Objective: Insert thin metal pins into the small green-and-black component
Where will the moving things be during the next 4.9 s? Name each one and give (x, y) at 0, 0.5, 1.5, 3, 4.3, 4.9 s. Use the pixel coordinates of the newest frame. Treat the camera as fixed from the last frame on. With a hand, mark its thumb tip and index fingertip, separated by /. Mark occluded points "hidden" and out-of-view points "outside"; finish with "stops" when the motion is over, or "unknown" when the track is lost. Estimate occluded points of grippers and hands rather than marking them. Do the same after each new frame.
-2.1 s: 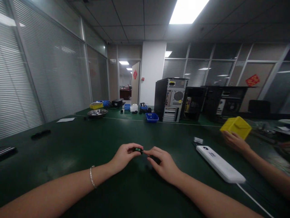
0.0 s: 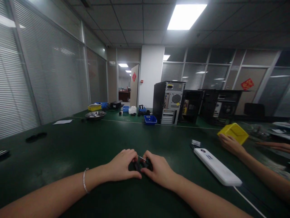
small dark-handled screwdriver: (147, 162) (148, 161) (150, 158) (152, 159) (149, 160) (153, 157)
small black plastic housing: (133, 166) (133, 163) (134, 164) (139, 159) (142, 155) (136, 151)
small green circuit board: hidden (141, 166) hidden (141, 158) (143, 155) (139, 155)
left hand: (142, 180)/(137, 164) (139, 173)/(139, 163) (139, 181)/(143, 166) (142, 169)/(142, 155) (142, 155)/(143, 151) (137, 148)/(142, 148)
right hand: (144, 171)/(144, 162) (144, 171)/(145, 162) (143, 165)/(144, 158) (144, 162)/(145, 157) (143, 161)/(143, 160) (148, 159)/(147, 154)

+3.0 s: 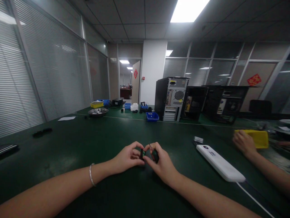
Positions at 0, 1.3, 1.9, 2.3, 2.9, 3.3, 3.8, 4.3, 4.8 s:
small black plastic housing: (142, 154) (145, 151) (139, 146) (139, 151) (138, 151) (140, 152) (139, 148) (139, 150) (140, 152)
small green circuit board: (144, 153) (146, 151) (142, 151) (139, 150) (138, 150) (140, 151) hidden hidden hidden
left hand: (145, 164)/(145, 151) (145, 151)/(145, 147) (140, 144)/(144, 144) (141, 153)/(145, 152) (141, 153)/(144, 151) (142, 155)/(146, 153) (141, 148)/(143, 143) (140, 148)/(143, 146) (142, 153)/(144, 145)
right hand: (147, 158)/(148, 153) (145, 157)/(146, 155) (150, 154)/(150, 150) (149, 157)/(147, 154) (150, 158)/(144, 154) (149, 158)/(144, 155) (148, 158)/(141, 152) stops

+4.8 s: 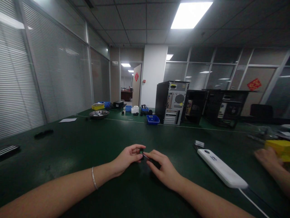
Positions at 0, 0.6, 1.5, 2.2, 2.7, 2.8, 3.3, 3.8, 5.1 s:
small dark-handled screwdriver: (153, 161) (154, 160) (153, 159) (155, 157) (138, 162) (137, 165) (153, 156) (159, 156) (160, 161)
small black plastic housing: (141, 155) (140, 153) (140, 151) (139, 156) (130, 152) (129, 153) (136, 156) (147, 167) (147, 169)
small green circuit board: hidden (140, 152) (140, 150) (132, 167) (132, 167) (131, 167) hidden hidden (151, 161)
left hand: (143, 157)/(145, 148) (143, 157)/(143, 151) (143, 154)/(143, 150) (140, 156)/(143, 153) (133, 162)/(138, 150) (133, 162)/(136, 151) (140, 162)/(142, 157) (152, 174)/(155, 163) (151, 178)/(154, 164)
right hand: (149, 163)/(142, 155) (150, 162)/(144, 156) (147, 160)/(143, 154) (149, 158)/(145, 153) (133, 169)/(132, 164) (132, 170)/(131, 166) (149, 159)/(147, 158) (152, 158)/(153, 158) (154, 165)/(153, 161)

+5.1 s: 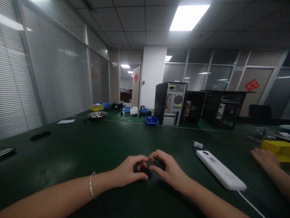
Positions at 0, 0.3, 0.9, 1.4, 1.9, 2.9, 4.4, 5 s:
small dark-handled screwdriver: (158, 163) (159, 166) (156, 172) (155, 167) (155, 163) (154, 166) stops
small black plastic housing: (145, 171) (143, 171) (142, 174) (146, 164) (138, 151) (137, 157) (138, 155) (140, 158)
small green circuit board: (149, 163) (152, 168) (151, 176) (148, 166) (144, 162) (138, 156) hidden hidden
left hand: (149, 181)/(152, 166) (149, 183)/(149, 168) (148, 187)/(148, 169) (149, 172)/(151, 161) (141, 151)/(144, 150) (141, 162)/(143, 157) (141, 152)/(144, 150) (142, 160)/(144, 151)
right hand: (151, 168)/(150, 163) (152, 176)/(151, 167) (150, 187)/(148, 176) (149, 173)/(149, 168) (150, 165)/(147, 162) (151, 169)/(143, 161) (146, 170)/(139, 158) (147, 169)/(141, 155)

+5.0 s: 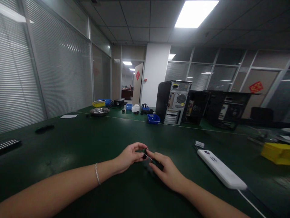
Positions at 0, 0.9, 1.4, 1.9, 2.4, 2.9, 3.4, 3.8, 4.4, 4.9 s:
small dark-handled screwdriver: (156, 163) (157, 163) (157, 162) (157, 161) (159, 160) (150, 162) (151, 160) (152, 160) (157, 157) (158, 157)
small black plastic housing: (144, 154) (141, 153) (143, 154) (143, 153) (141, 161) (138, 163) (134, 159) (136, 159) (144, 157) (145, 155)
small green circuit board: hidden hidden (142, 153) (142, 157) (142, 161) (143, 165) (144, 164) (143, 164) (146, 157) (147, 154)
left hand: (146, 156)/(148, 148) (146, 158)/(148, 154) (147, 157)/(149, 152) (146, 151)/(148, 151) (147, 162)/(150, 165) (144, 176)/(141, 164) (135, 175)/(142, 158) (139, 169)/(143, 158) (148, 169)/(147, 154) (149, 165)/(148, 151)
right hand: (151, 165)/(145, 151) (153, 165)/(146, 158) (152, 164)/(146, 156) (152, 162)/(146, 153) (155, 161)/(148, 153) (147, 170)/(146, 162) (147, 171)/(145, 161) (147, 169)/(145, 160) (148, 161)/(149, 155) (149, 160)/(149, 153)

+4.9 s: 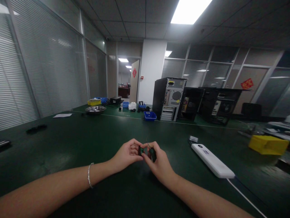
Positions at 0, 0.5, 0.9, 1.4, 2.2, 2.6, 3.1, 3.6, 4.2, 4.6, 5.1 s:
small black plastic housing: (140, 151) (128, 134) (119, 129) (137, 143) (136, 148) (139, 151) (138, 150) (139, 149) (138, 148) (139, 152) (137, 147)
small green circuit board: (142, 150) (140, 148) (139, 146) (138, 143) (137, 148) (138, 149) (138, 148) (138, 147) (139, 147) (139, 150) (138, 146)
left hand: (144, 160)/(143, 147) (128, 134)/(129, 130) (120, 130)/(123, 127) (137, 140)/(141, 141) (139, 151)/(143, 147) (140, 152)/(144, 150) (141, 152)/(144, 149) (141, 151)/(143, 147) (140, 146)/(141, 146) (141, 156)/(144, 148) (140, 150)/(141, 144)
right hand: (144, 155)/(144, 149) (147, 153)/(146, 151) (148, 155)/(145, 154) (147, 154)/(146, 152) (146, 155)/(142, 153) (146, 156)/(142, 154) (146, 156)/(143, 156) (145, 156)/(143, 158) (145, 156)/(139, 153) (145, 157)/(141, 154) (147, 157)/(143, 153)

